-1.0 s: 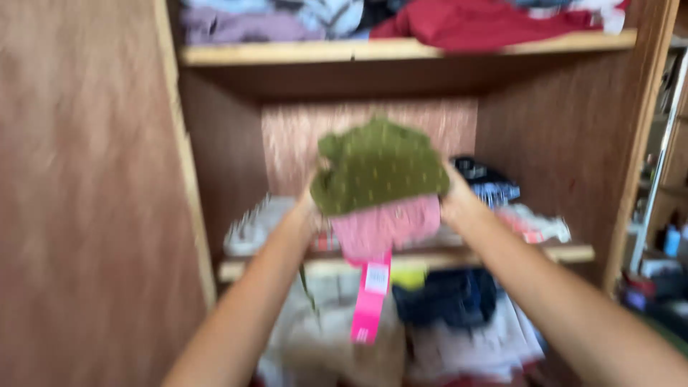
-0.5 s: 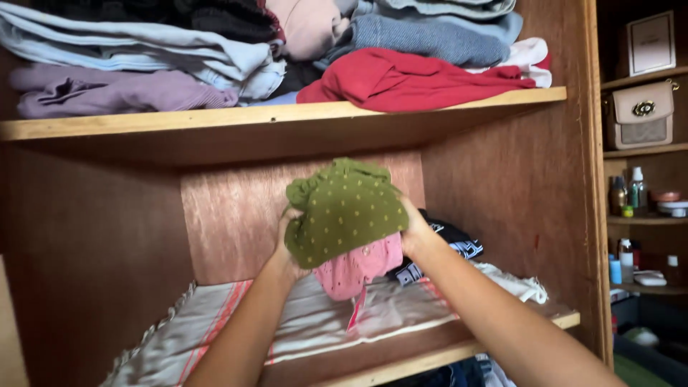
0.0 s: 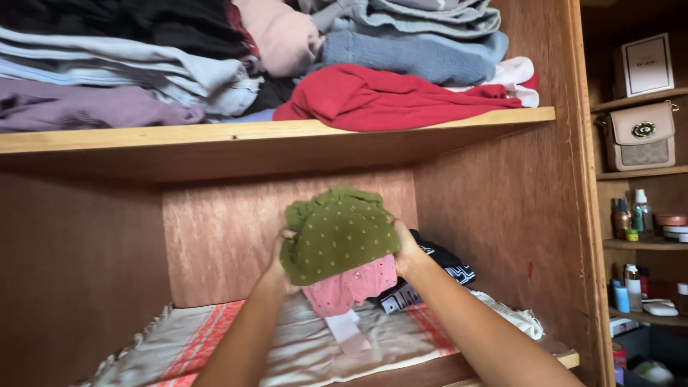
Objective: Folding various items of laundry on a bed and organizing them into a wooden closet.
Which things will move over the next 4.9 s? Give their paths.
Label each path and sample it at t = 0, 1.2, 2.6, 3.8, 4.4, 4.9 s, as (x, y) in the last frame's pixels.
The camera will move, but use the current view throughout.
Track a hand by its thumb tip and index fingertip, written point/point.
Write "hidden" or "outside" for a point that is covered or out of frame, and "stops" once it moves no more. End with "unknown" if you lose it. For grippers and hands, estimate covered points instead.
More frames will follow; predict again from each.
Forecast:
folded green and pink clothes stack: (341, 247) (344, 288) (325, 277) (311, 282) (300, 276) (300, 276)
folded black and blue printed shirts stack: (435, 269) (435, 269) (410, 271) (391, 227) (253, 215) (189, 306)
left hand: (303, 247)/(332, 247) (342, 272)/(314, 242) (335, 299)/(344, 262) (346, 248)/(354, 252) (215, 186)/(267, 214) (187, 265)/(180, 278)
right hand: (378, 220)/(359, 223) (348, 250)/(351, 224) (407, 283)/(388, 254) (399, 223)/(416, 180) (274, 242)/(242, 199) (165, 311)/(155, 294)

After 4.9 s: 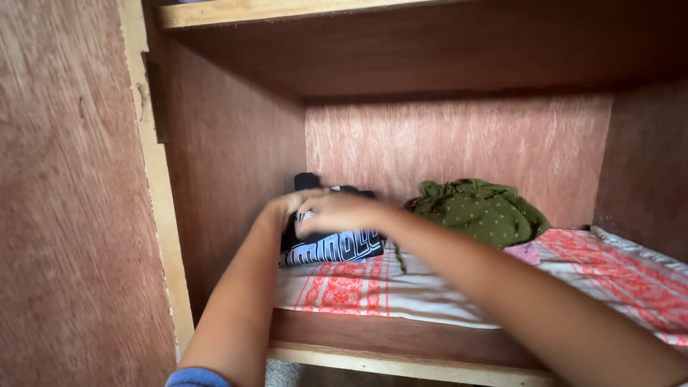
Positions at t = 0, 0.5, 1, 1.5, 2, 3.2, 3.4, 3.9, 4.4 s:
folded green and pink clothes stack: (478, 218) (478, 218) (478, 218) (466, 240) (463, 222) (548, 249) (556, 240) (583, 222) hidden
folded black and blue printed shirts stack: (331, 228) (339, 220) (348, 212) (326, 232) (313, 222) (313, 222) (313, 222) hidden hidden
left hand: (324, 189)/(316, 201) (327, 187)/(322, 194) (331, 174)/(322, 158) (382, 242)/(368, 198) (423, 189)/(424, 202) (545, 242)/(538, 224) (550, 237)/(537, 213) outside unknown
right hand: (313, 227)/(303, 210) (354, 193)/(349, 207) (360, 202)/(367, 191) (439, 226)/(433, 197) (496, 197)/(482, 213) (542, 229)/(543, 218) (549, 233)/(553, 214) outside unknown

